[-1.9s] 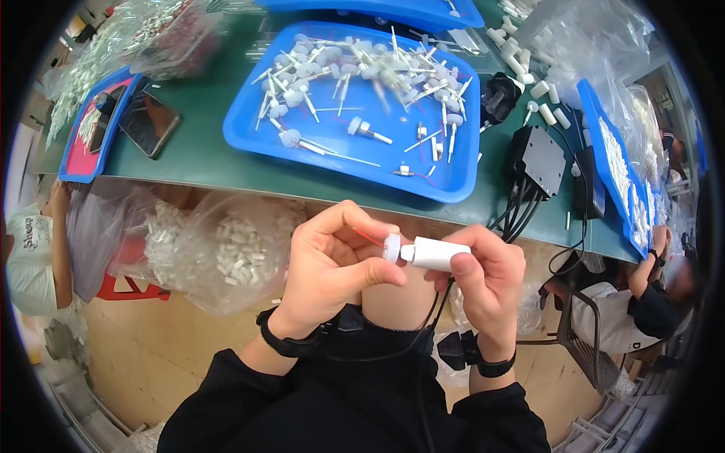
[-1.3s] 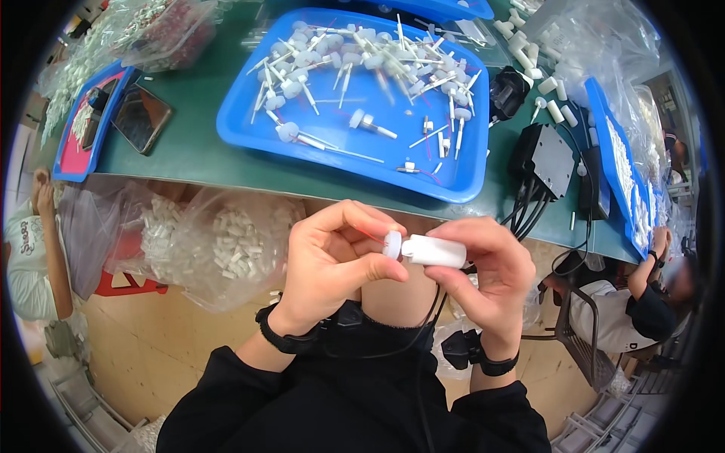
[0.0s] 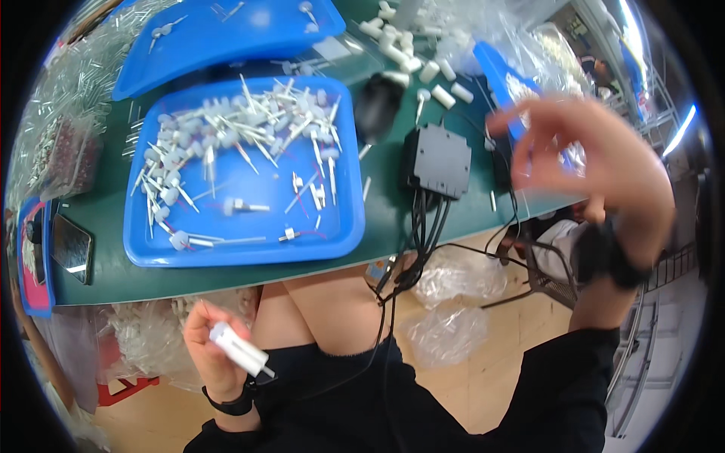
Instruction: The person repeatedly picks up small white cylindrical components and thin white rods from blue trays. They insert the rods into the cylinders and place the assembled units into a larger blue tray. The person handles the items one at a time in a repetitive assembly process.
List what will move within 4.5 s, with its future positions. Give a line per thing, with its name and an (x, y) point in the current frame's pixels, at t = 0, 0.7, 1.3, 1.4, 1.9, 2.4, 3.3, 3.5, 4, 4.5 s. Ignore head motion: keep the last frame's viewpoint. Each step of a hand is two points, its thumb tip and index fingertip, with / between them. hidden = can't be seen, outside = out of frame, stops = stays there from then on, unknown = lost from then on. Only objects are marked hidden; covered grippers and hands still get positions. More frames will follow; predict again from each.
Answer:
white rod with translucent cap and red wire: (219, 333) (199, 317) (272, 342) (274, 332) (282, 326) (296, 325) (319, 343) (324, 346) (307, 335) (311, 341)
white plastic cylinder: (245, 352) (224, 314) (308, 345) (311, 338) (316, 328) (325, 324) (349, 343) (349, 342) (331, 333) (332, 339)
clear plastic tube: hidden hidden (382, 349) (374, 356) (371, 331) (368, 321) (373, 342) (368, 343) (353, 337) (346, 342)
left hand: (206, 352)/(218, 314) (202, 329)/(196, 297) (301, 368)/(277, 282) (296, 364)/(287, 260) (308, 344)/(290, 293) (310, 333)/(298, 294) (313, 347)/(321, 347) (317, 348)/(316, 337) (302, 340)/(300, 330) (314, 359)/(301, 332)
right hand: (522, 184)/(501, 135) (448, 39)/(460, 40) (369, 363)/(348, 323) (370, 367)/(348, 325) (353, 343)/(346, 304) (344, 329)/(347, 296) (340, 352)/(339, 348) (342, 359)/(344, 347) (325, 342)/(325, 324) (329, 341)/(331, 331)

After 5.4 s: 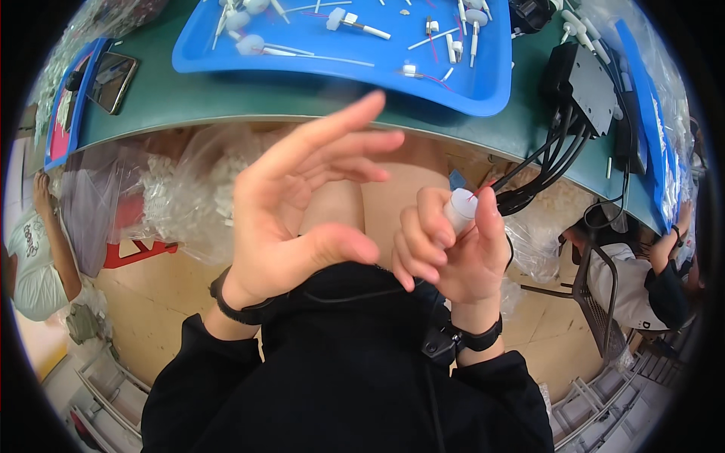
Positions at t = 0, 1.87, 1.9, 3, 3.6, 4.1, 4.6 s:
white rod with translucent cap and red wire: (463, 200) (408, 203) (409, 207) hidden hidden hidden hidden
white plastic cylinder: (455, 216) (396, 219) (397, 222) hidden hidden hidden hidden
left hand: (381, 260)/(351, 93) (338, 196)/(356, 173) (338, 196)/(355, 172) (209, 235)/(220, 233) (211, 157)/(236, 131) outside (287, 17)/outside
right hand: (481, 195)/(452, 243) (419, 179)/(399, 223) (418, 180)/(400, 225) (213, 228)/(227, 196) outside (376, 26)/(405, 19) outside

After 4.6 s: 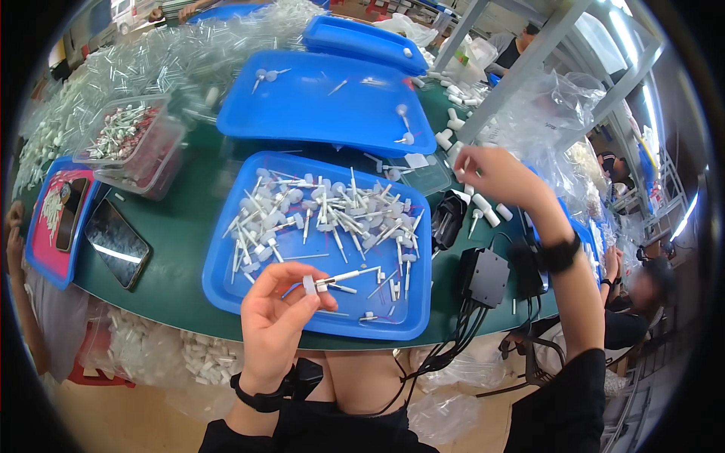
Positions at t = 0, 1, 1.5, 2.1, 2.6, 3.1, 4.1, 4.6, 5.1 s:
white rod with translucent cap and red wire: (318, 284) (316, 278) (315, 274) (319, 268) (317, 268) (327, 306) (371, 384) (383, 380) (378, 380)
white plastic cylinder: hidden hidden hidden hidden (457, 182) (564, 205) (441, 368) (432, 374) (431, 385)
clear plastic tube: hidden hidden hidden hidden hidden hidden (413, 358) (405, 366) (403, 375)
left hand: (314, 299)/(312, 270) (314, 296)/(309, 269) (312, 289)/(308, 262) (319, 285)/(314, 257) (318, 284)/(311, 257) (320, 316)/(318, 281) (369, 394)/(362, 363) (379, 391)/(377, 364) (377, 390)/(369, 373)
right hand: (463, 176)/(462, 169) (462, 154)/(467, 152) (458, 171)/(463, 160) (449, 178)/(459, 169) (452, 186)/(461, 188) (554, 208)/(541, 191) (417, 376)/(427, 352) (414, 379)/(425, 354) (406, 394)/(419, 373)

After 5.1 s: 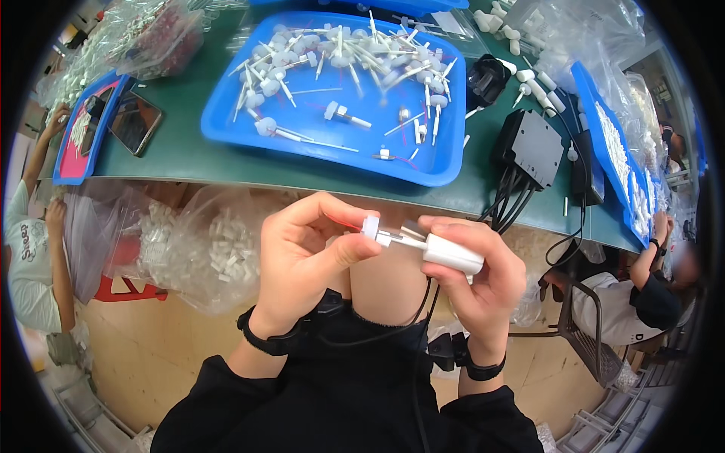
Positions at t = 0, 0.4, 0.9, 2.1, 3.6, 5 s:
white rod with translucent cap and red wire: (378, 232) (384, 242) (403, 269) (354, 238) (367, 262) (417, 255)
white plastic cylinder: (453, 255) (432, 263) (435, 271) (390, 239) (395, 265) (410, 266)
clear plastic tube: (415, 232) (399, 236) hidden (484, 235) (417, 267) hidden
left hand: (374, 245)/(367, 220) (386, 260)/(379, 233) (403, 294)/(394, 253) (364, 254)/(368, 227) (373, 284)/(364, 249) (383, 314)/(342, 166)
right hand: (417, 266)/(437, 231) (404, 273)/(421, 238) (401, 281)/(409, 247) (480, 245)/(490, 216) (391, 280)/(404, 253) (393, 280)/(392, 271)

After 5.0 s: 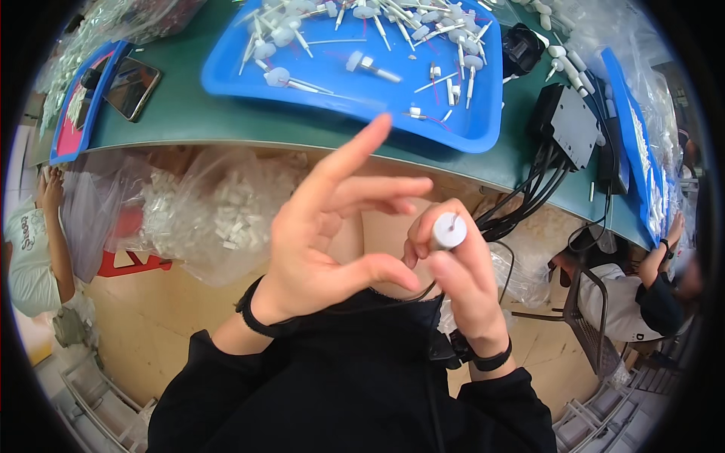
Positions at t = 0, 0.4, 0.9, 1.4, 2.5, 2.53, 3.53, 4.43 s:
white rod with translucent cap and red wire: (450, 229) (465, 220) (453, 221) (414, 204) hidden hidden hidden hidden
white plastic cylinder: (442, 241) (456, 229) (442, 229) (406, 221) hidden hidden hidden hidden
white rod with translucent cap and red wire: hidden hidden hidden hidden hidden hidden (379, 56) (397, 74)
left hand: (414, 298)/(370, 120) (379, 248)/(360, 157) (378, 235)/(381, 190) (378, 231)/(376, 189) (242, 191)/(206, 211) (242, 190)/(207, 205) (323, 128)/(327, 90) (384, 77)/(397, 38)
right hand: (423, 256)/(420, 245) (476, 205)/(449, 247) (469, 189)/(440, 241) (435, 189)/(397, 226) (410, 78)/(411, 66) (404, 66)/(410, 57) (423, 74)/(436, 84) (560, 76)/(567, 78)

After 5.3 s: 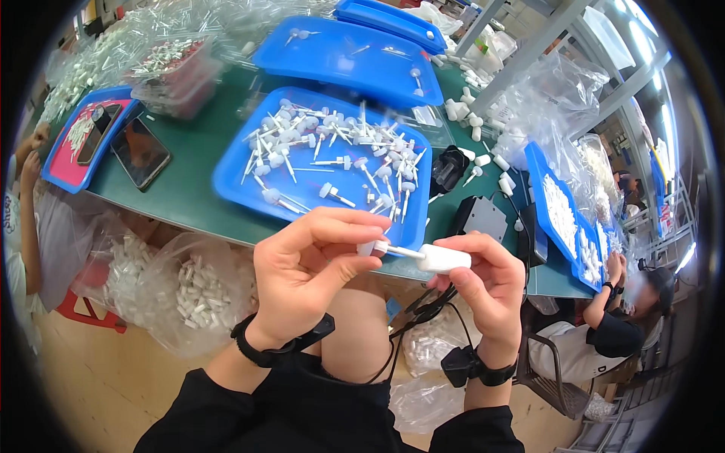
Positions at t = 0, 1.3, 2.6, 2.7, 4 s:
white rod with translucent cap and red wire: (374, 247) (301, 233) (341, 257) (347, 259) (371, 294)
white plastic cylinder: (444, 259) (324, 221) (362, 256) (368, 259) (392, 304)
clear plastic tube: hidden hidden (455, 255) (454, 260) (412, 314)
left hand: (369, 256)/(368, 233) (307, 244)/(296, 212) (343, 269)/(341, 251) (345, 273)/(344, 255) (362, 303)/(365, 287)
right hand: (448, 274)/(440, 246) (338, 229)/(329, 194) (451, 279)/(458, 245) (461, 284)/(468, 251) (392, 321)/(405, 297)

